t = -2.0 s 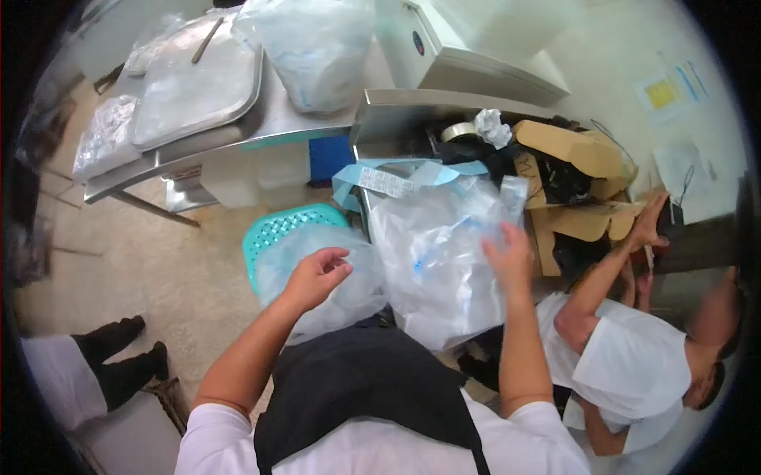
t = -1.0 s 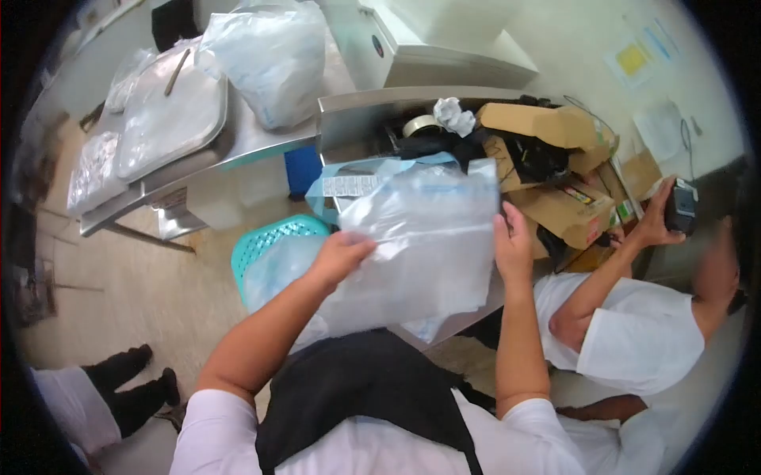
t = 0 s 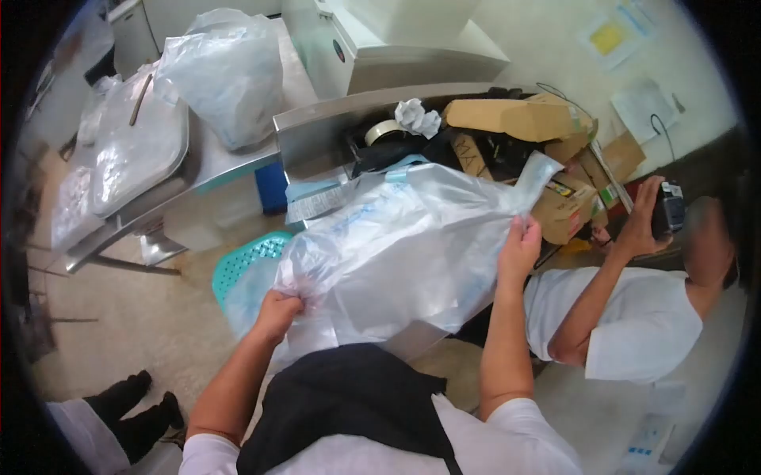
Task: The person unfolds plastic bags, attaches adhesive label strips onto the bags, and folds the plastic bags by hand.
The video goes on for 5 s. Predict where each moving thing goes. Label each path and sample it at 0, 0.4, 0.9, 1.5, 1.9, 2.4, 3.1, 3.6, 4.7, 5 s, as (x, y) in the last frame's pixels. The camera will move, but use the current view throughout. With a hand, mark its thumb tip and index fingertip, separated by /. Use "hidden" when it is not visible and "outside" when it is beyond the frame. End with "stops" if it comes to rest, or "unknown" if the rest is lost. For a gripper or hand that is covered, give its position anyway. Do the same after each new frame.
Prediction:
long blue-backed label strip: (333, 194) (333, 194) (333, 194) (333, 194) (333, 194) (333, 194) (342, 137) (386, 131) (318, 228) (304, 225)
clear plastic bag with blue print: (410, 255) (474, 235) (514, 294) (362, 273) (362, 280) (385, 275) (383, 269) (385, 266) (348, 305) (348, 305)
stack of clear plastic bags: (375, 297) (377, 282) (364, 275) (379, 307) (379, 307) hidden hidden hidden hidden hidden
left hand: (303, 308)/(312, 291) (333, 268)/(344, 252) (338, 264)/(345, 250) (312, 248)/(335, 253) (298, 252)/(330, 253) (349, 285)/(350, 284) (352, 282)/(355, 276) (317, 253)/(305, 237) (267, 189)/(288, 192) (287, 198)/(308, 204)
right hand: (519, 219)/(519, 218) (596, 215)/(597, 202) (610, 169)/(601, 174) (344, 206)/(343, 209) (352, 220)/(357, 213) (428, 183)/(446, 169) (392, 133)/(398, 125) (450, 139)/(446, 138) (373, 204)/(373, 186) (309, 220)/(304, 200)

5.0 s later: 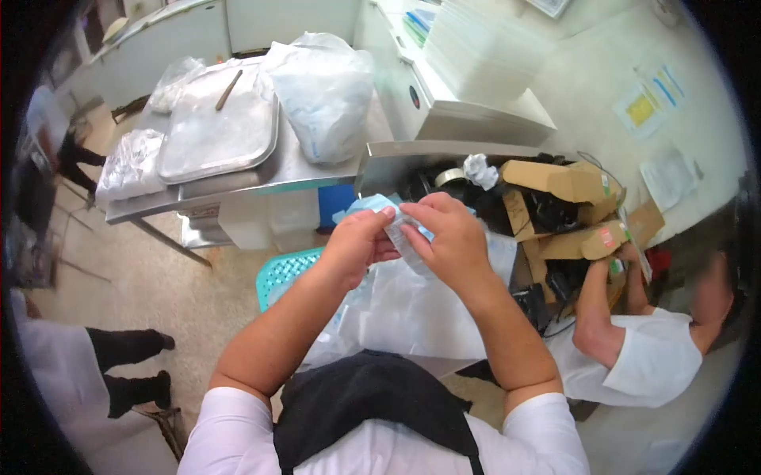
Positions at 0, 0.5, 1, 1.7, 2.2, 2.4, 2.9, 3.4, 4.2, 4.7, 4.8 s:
long blue-backed label strip: (402, 234) (404, 240) (410, 241) (406, 242) (407, 244) (406, 242) (412, 234) (409, 243) (398, 257) (405, 259) (403, 260)
left hand: (389, 211)/(402, 220) (393, 213)/(401, 224) (400, 212)/(403, 225) (399, 206)/(411, 209) (400, 205)/(411, 210) (399, 203)/(410, 207) (369, 177)/(386, 177) (356, 178)/(372, 173) (347, 169)/(363, 165) (358, 171)/(374, 168) (357, 172)/(373, 169)
right hand: (411, 229)/(410, 213) (415, 230)/(419, 221) (421, 227)/(425, 222) (419, 221)/(415, 211) (419, 222)/(418, 216) (419, 220)/(418, 216) (486, 224)/(491, 216) (482, 308)/(480, 302) (477, 311)/(476, 303) (482, 304)/(488, 305) (478, 303)/(481, 300)

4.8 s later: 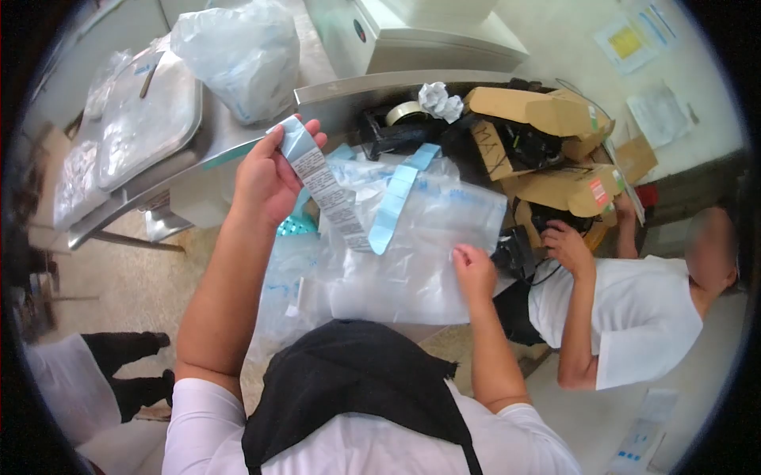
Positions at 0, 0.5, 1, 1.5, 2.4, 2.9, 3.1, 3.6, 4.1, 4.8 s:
long blue-backed label strip: (351, 223) (369, 210) (390, 150) (458, 69) (391, 157) stops
clear plastic bag with blue print: (410, 259) (410, 259) (410, 259) (410, 259) (412, 246) (401, 249) (397, 251) (399, 249) (397, 249) (521, 198)
left hand: (278, 128)/(299, 120) (312, 112)/(337, 106) (401, 172)/(392, 167) (320, 198)/(316, 184) (372, 231)/(362, 227) (357, 211)/(404, 225) (338, 208)/(401, 225) (369, 237)/(380, 239) (357, 237)/(365, 238) (354, 244)/(361, 248)
right hand: (454, 256)/(458, 251) (424, 249)/(439, 217) (389, 184)/(387, 151) (542, 74)/(539, 52) (397, 250)/(403, 238) (377, 253)/(392, 219) (367, 256)/(379, 222) (374, 249)/(379, 221) (380, 249)/(384, 249) (649, 179)/(630, 164)

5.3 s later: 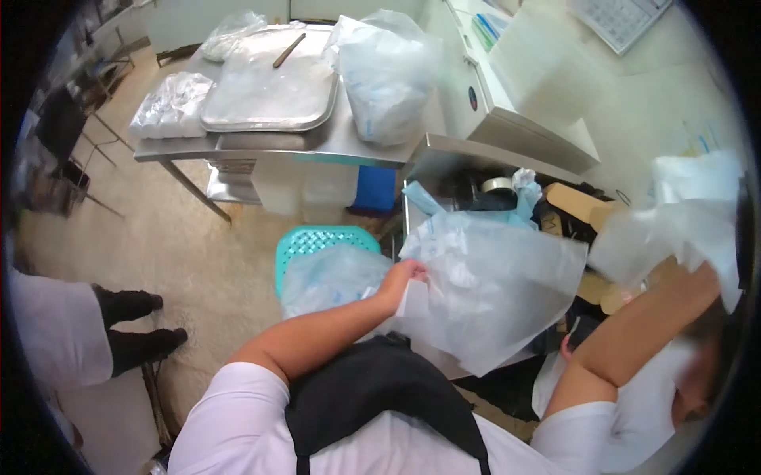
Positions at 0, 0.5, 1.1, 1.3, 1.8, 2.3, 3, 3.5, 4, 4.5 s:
long blue-backed label strip: (490, 215) (490, 215) (490, 215) (490, 215) (490, 215) (490, 215) (490, 215) (492, 216) (519, 204) (476, 232)
clear plastic bag with blue print: (678, 226) (614, 218) (374, 218) (355, 262) (330, 276) hidden hidden hidden hidden hidden
stack of clear plastic bags: (487, 291) (469, 291) stops
translucent sack of crumpled bags: (331, 281) (331, 281) (331, 281) (330, 296) (326, 282) (327, 275) (358, 270) stops
left hand: (425, 277)/(424, 273) (477, 266)/(470, 205) (352, 238)/(344, 210) (309, 314)/(295, 298) (328, 312)/(325, 315) (307, 305)/(289, 294) (340, 299)/(332, 277) (347, 292)/(342, 269) (385, 282)/(381, 258) (433, 274)/(435, 268)

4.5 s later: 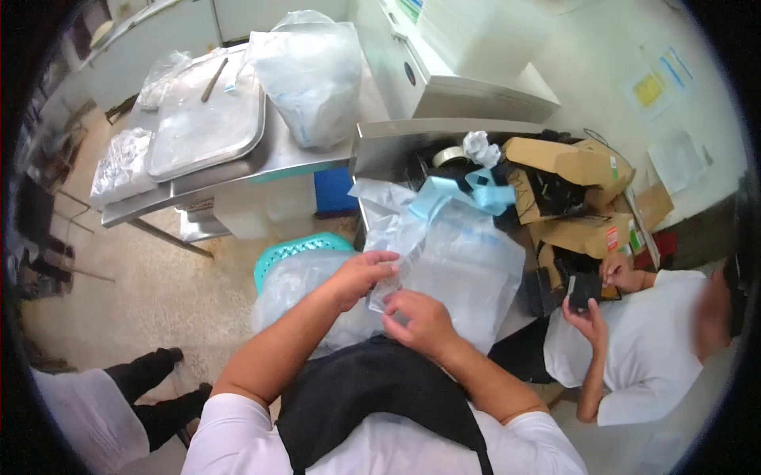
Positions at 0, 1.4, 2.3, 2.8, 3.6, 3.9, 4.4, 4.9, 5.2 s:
long blue-backed label strip: (428, 214) (416, 240) (401, 237) (404, 233) (402, 236) (404, 231) (387, 237) (388, 238) (385, 244)
left hand: (396, 267)/(400, 259) (384, 262)/(391, 256) (388, 239)/(401, 248) (399, 246)/(405, 255) (398, 242)/(401, 256) (398, 241)/(400, 254) (379, 223)/(392, 231) (379, 225)/(393, 232) (376, 228)/(393, 240)
right hand: (388, 320)/(394, 312) (376, 303)/(398, 264) (395, 288)/(395, 283) (412, 266)/(415, 250) (414, 264)/(414, 258) (413, 265)/(411, 258) (448, 273)/(451, 264) (467, 272)/(468, 265) (459, 289)/(459, 286)

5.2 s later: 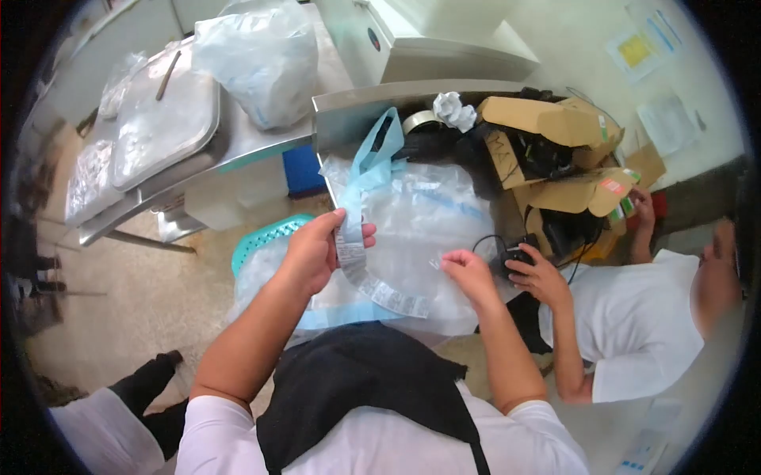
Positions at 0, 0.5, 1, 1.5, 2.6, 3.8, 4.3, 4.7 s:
long blue-backed label strip: (351, 226) (359, 227) (366, 210) (377, 207) (368, 207) (358, 220) (358, 218) (366, 218)
left hand: (339, 209)/(361, 220) (345, 214)/(368, 220) (366, 212)/(373, 224) (377, 211)/(385, 221) (356, 184)/(358, 194) (354, 201)/(360, 207) (355, 201)/(361, 207) (365, 206)/(371, 211)
right hand: (441, 264)/(441, 260) (442, 251)/(448, 250) (374, 248)/(373, 228) (379, 246)/(381, 231) (408, 240)/(414, 236) (436, 248)/(447, 249) (440, 247)/(450, 249) (434, 249)/(446, 240)

